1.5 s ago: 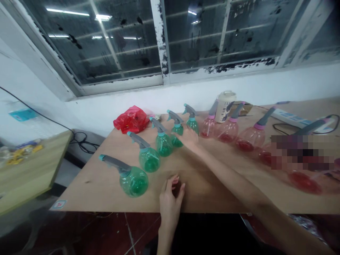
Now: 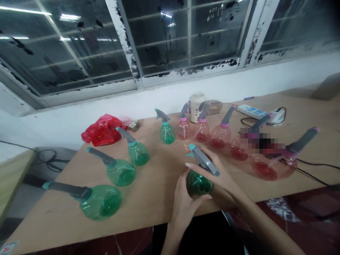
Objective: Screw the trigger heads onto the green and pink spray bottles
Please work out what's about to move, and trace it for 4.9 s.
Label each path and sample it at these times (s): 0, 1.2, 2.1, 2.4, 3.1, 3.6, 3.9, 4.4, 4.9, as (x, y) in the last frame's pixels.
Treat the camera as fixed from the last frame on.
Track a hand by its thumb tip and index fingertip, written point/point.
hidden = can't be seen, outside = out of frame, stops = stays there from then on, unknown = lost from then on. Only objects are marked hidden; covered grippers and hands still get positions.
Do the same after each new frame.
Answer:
left hand: (209, 196)/(189, 169) (203, 193)/(186, 169) (204, 194)/(186, 170) (205, 195)/(186, 170) (205, 196)/(187, 170) (205, 196)/(187, 170) (205, 196)/(187, 169) (203, 192)/(184, 168) (203, 193)/(184, 168)
right hand: (189, 166)/(188, 155) (185, 161)/(183, 152) (185, 163)/(185, 162) (184, 161)/(183, 157) (186, 163)/(187, 163) (187, 164)/(185, 162) (184, 163)/(184, 156) (183, 161)/(181, 153) (183, 163)/(183, 153)

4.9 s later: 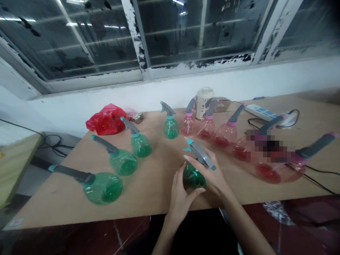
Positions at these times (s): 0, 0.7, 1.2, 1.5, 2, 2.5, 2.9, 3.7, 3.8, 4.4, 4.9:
green spray bottle: (195, 172) (195, 171) (195, 171) (195, 171) (193, 170) (189, 168) (188, 166) (166, 141) (163, 139) (156, 134) (156, 133)
left hand: (203, 189)/(186, 163) (202, 187)/(185, 163) (167, 179)/(159, 165) (169, 180)/(164, 167) (169, 180)/(164, 168) (170, 181)/(165, 168) (170, 181)/(165, 169) (170, 183)/(166, 170) stops
right hand: (186, 157)/(186, 148) (183, 154)/(187, 155) (185, 156)/(183, 146) (185, 156)/(184, 145) (183, 152)/(186, 154) (177, 154)/(182, 142) (180, 170)/(195, 149) (162, 149)/(172, 135) (159, 145)/(169, 133) (152, 140)/(164, 128) (168, 121)/(177, 122)

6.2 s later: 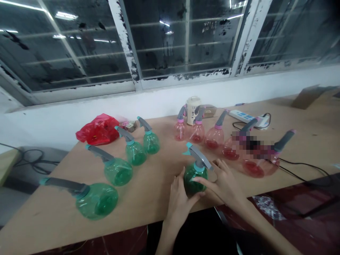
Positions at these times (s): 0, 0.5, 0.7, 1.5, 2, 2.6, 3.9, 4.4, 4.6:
green spray bottle: (195, 174) (200, 172) (198, 169) (199, 163) (199, 164) (198, 163) (196, 163) stops
left hand: (201, 192)/(185, 169) (203, 188)/(188, 165) (199, 185)/(187, 162) (190, 183)/(183, 166) (181, 183)/(178, 171) (183, 187)/(180, 171) (185, 185)/(183, 171) (188, 186)/(183, 170) (189, 185)/(183, 170)
right hand: (195, 178)/(202, 168) (189, 160)/(188, 146) (188, 157)/(185, 145) (187, 149)/(190, 149) (192, 152)/(191, 140) (189, 154)/(185, 144) (186, 154)/(182, 145) (185, 155)/(182, 147) (181, 154)/(182, 152)

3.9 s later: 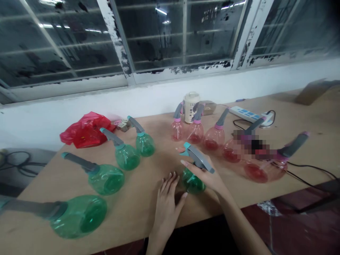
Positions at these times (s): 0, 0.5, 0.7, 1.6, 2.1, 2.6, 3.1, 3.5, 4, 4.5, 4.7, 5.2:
green spray bottle: (194, 176) (192, 177) (191, 176) (191, 176) (191, 176) (189, 177) (190, 176) (190, 176) (189, 176) (191, 173) (188, 168) (166, 139)
left hand: (182, 193)/(179, 177) (185, 193)/(180, 176) (186, 193)/(180, 176) (185, 193)/(179, 176) (183, 193)/(179, 176) (184, 193)/(178, 176) (184, 193)/(178, 176) (184, 193)/(178, 176) (183, 193)/(177, 176) (184, 194)/(178, 176) (183, 195)/(176, 177) (177, 197)/(172, 180)
right hand: (183, 162)/(178, 151) (181, 163)/(178, 152) (177, 161)/(178, 159) (179, 162)/(179, 149) (178, 162)/(178, 152) (178, 160)/(178, 150) (180, 161)/(180, 152) (180, 162)/(177, 150) (174, 164)/(179, 149) (188, 187)/(196, 157) (187, 182)/(191, 165) (163, 148)/(170, 132)

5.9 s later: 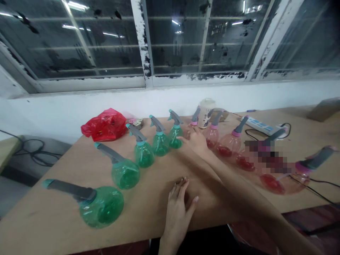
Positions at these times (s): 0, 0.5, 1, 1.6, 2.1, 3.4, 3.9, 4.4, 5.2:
pink spray bottle: (193, 127) (192, 130) (195, 136) (202, 173) (204, 185) hidden (193, 189) (196, 189) (197, 185)
left hand: (193, 198)/(189, 180) (192, 197)/(189, 181) (193, 195)/(189, 180) (211, 179)/(194, 156) (207, 171)/(209, 160) unknown
right hand: (180, 136)/(185, 130) (190, 125)/(194, 124) (191, 132)/(194, 133) (195, 179)/(203, 175) (193, 211)/(198, 173) (191, 160)/(187, 154) stops

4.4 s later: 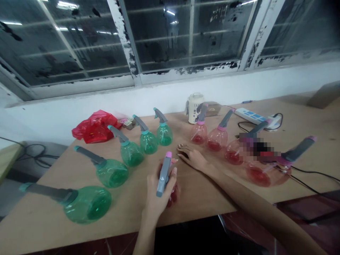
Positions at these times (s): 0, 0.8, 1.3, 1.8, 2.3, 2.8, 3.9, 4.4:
right hand: (179, 155)/(176, 151) (180, 155)/(177, 151) (179, 157)/(177, 149) (177, 162)/(176, 149) stops

